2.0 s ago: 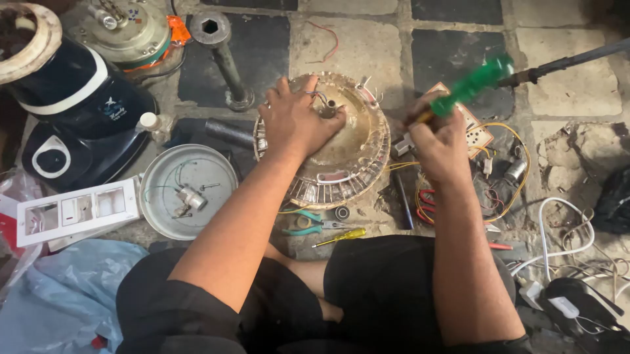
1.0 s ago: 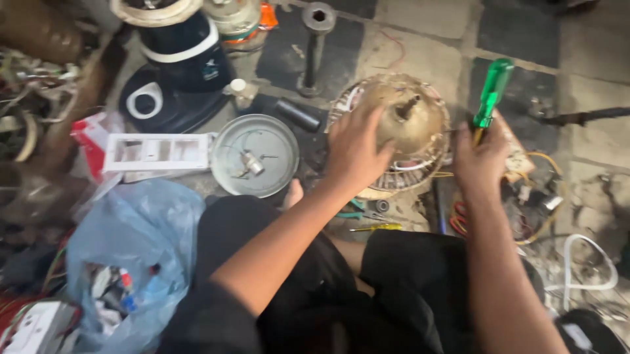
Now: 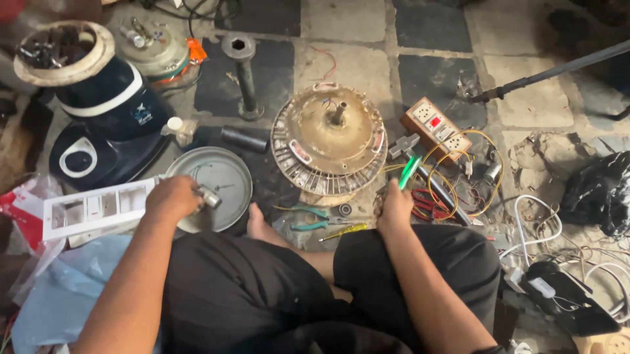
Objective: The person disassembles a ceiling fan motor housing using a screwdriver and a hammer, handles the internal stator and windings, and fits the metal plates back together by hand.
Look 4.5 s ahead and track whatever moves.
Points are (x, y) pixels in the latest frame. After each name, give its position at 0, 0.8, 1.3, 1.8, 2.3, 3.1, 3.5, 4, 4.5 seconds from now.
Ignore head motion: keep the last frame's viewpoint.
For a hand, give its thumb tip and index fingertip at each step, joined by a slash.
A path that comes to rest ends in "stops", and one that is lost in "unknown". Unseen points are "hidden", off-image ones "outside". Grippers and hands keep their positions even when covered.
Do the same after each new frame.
fan motor cover with copper-wound stator and shaft: (334, 130) (346, 111) (455, 126) (451, 152) (450, 154) (440, 155) (430, 155) stops
gold-rimmed spoked rotor housing: hidden hidden (343, 128) (343, 128) (343, 128) (324, 123) (315, 118) (300, 128) (303, 127)
left hand: (201, 195)/(196, 181) (298, 96)/(303, 90) (480, 200)/(498, 155) (416, 165)/(422, 150) (423, 155)/(428, 125) (297, 123)/(285, 110) (284, 118)/(277, 93) (267, 123)/(258, 112) (287, 130)/(296, 125)
right hand: (393, 179)/(391, 188) (387, 104)/(385, 101) (463, 124)/(424, 108) (465, 145)/(426, 128) (475, 148)/(433, 128) (440, 146)/(406, 138) (435, 145)/(401, 138) (434, 148)/(397, 142) (432, 148)/(394, 141)

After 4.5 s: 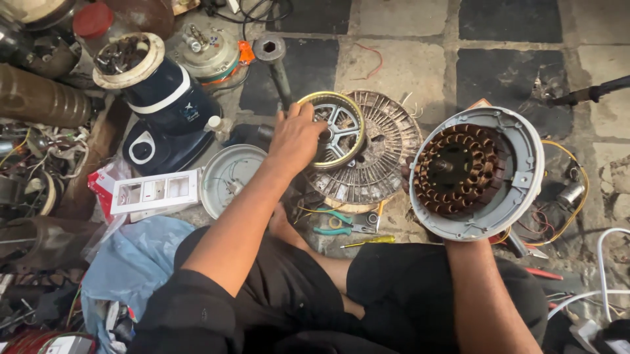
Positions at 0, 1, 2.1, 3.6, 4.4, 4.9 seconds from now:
left hand: (314, 133)/(325, 128) (309, 131)/(328, 127) (315, 138)/(322, 136) (418, 212)/(489, 142) (430, 154)/(412, 92) (351, 166)/(331, 132)
right hand: (482, 162)/(434, 150) (490, 164)/(443, 148) (494, 156)/(447, 144) (479, 151)/(454, 132) (486, 154)/(453, 139) (466, 159)/(432, 152)

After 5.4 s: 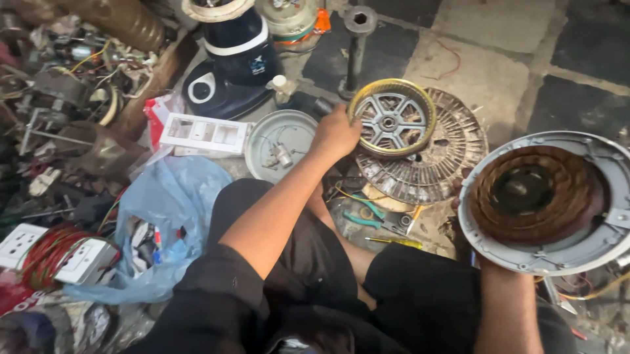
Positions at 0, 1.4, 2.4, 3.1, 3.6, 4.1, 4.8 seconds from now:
fan motor cover with copper-wound stator and shaft: (546, 202) (541, 204) (429, 125) (449, 126) (469, 121) (462, 133) (488, 122)
gold-rimmed spoked rotor housing: (391, 119) (294, 139) (297, 147) stops
small yellow tester screwdriver: (397, 242) (397, 242) (397, 242) (397, 242) (397, 242) (409, 244) (534, 164)
left hand: (360, 118)/(347, 109) (265, 137)/(254, 123) (425, 111)/(430, 76) (444, 122)/(452, 78) (464, 129)/(488, 78) (459, 132)/(471, 85) (480, 133)/(494, 84)
right hand: (522, 185)/(488, 178) (534, 184)/(503, 165) (426, 158)/(433, 150) (500, 182)/(517, 171) (443, 212)/(444, 219) (428, 256)/(429, 243) (553, 156)/(536, 157)

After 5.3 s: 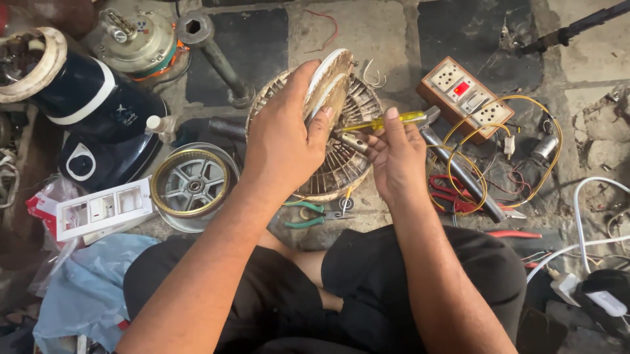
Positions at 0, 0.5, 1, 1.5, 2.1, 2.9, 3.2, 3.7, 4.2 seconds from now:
fan motor cover with copper-wound stator and shaft: (330, 98) (330, 97) (332, 97) (331, 97) (325, 99) (320, 100) (305, 101) (312, 101) (316, 94)
small yellow tester screwdriver: (386, 121) (388, 117) (392, 115) (387, 115) (391, 116) (387, 129) (363, 159) (457, 126) (368, 132)
left hand: (328, 111)/(316, 60) (327, 108)/(315, 59) (330, 113)/(319, 62) (325, 111)/(315, 58) (316, 107)/(311, 56) (317, 98)/(306, 53) (303, 75)/(287, 33) (310, 78)/(297, 34) (311, 89)/(301, 41)
right hand: (395, 113)/(386, 121) (397, 107)/(386, 111) (395, 104)/(386, 107) (387, 105)/(383, 108) (394, 108)/(392, 107) (362, 126)/(370, 121) (343, 150)/(347, 141) (434, 115)/(438, 116) (358, 122)/(366, 120)

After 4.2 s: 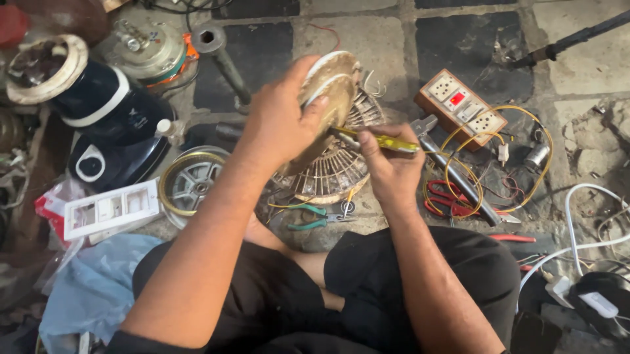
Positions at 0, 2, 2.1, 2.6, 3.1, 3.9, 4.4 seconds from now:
fan motor cover with copper-wound stator and shaft: (329, 106) hidden (327, 84) (379, 107) (381, 97) (379, 102) (375, 93)
small yellow tester screwdriver: (379, 141) (358, 118) (426, 136) (430, 152) (423, 157) (412, 161) (421, 147)
right hand: (367, 133)/(374, 131) (369, 110)/(347, 115) (426, 129)/(403, 133) (410, 165)/(417, 143) (404, 162)/(408, 141) (395, 163)/(400, 151) (386, 131)/(381, 128)

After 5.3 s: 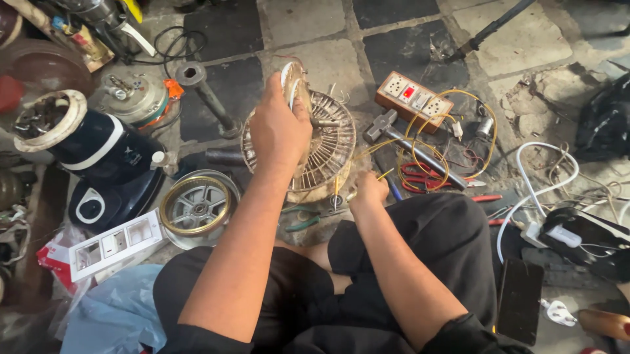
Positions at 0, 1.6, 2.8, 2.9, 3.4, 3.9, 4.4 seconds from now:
fan motor cover with copper-wound stator and shaft: (296, 98) (243, 142) (255, 138) stops
small yellow tester screwdriver: (380, 177) (342, 179) stops
oil bottle with red nozzle: (605, 324) (628, 207) (142, 117) (140, 117) (140, 118) (140, 116) (158, 121)
left hand: (297, 99)/(276, 71) (224, 137)/(226, 126) (230, 130)/(233, 113) stops
right hand: (366, 166)/(365, 168) (598, 189)/(622, 197) (287, 88)/(265, 82) (286, 89)/(264, 80) (289, 86)/(266, 80) (287, 85)/(267, 79) (294, 94)/(272, 82)

